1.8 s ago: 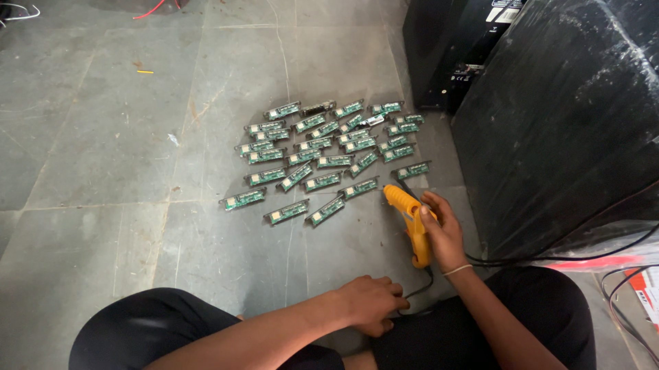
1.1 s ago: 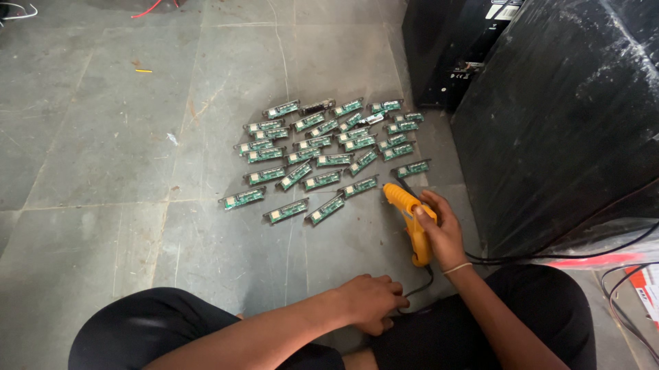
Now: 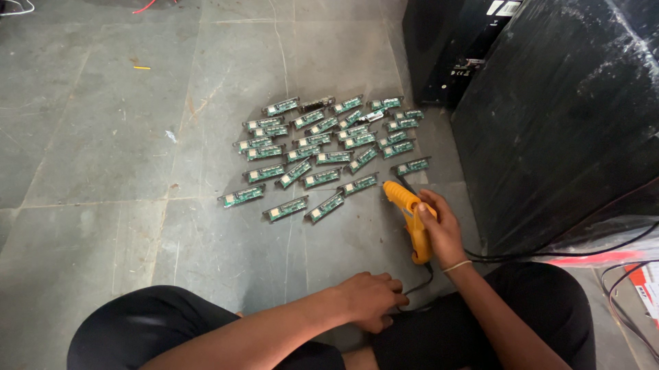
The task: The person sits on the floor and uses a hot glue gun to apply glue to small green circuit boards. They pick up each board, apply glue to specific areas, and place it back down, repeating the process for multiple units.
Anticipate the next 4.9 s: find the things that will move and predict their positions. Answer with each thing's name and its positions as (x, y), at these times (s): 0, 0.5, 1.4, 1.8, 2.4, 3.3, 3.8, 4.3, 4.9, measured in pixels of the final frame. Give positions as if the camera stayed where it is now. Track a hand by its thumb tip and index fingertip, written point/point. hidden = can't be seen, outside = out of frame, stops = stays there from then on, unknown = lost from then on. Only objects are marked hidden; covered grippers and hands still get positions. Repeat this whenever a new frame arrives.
right hand: (421, 204)/(420, 191) (426, 202)/(419, 193) (421, 203)/(418, 193) (417, 207)/(418, 194) (420, 206)/(418, 195) (415, 208)/(417, 196) (414, 212)/(418, 195) (419, 210)/(421, 191) (438, 206)/(443, 179)

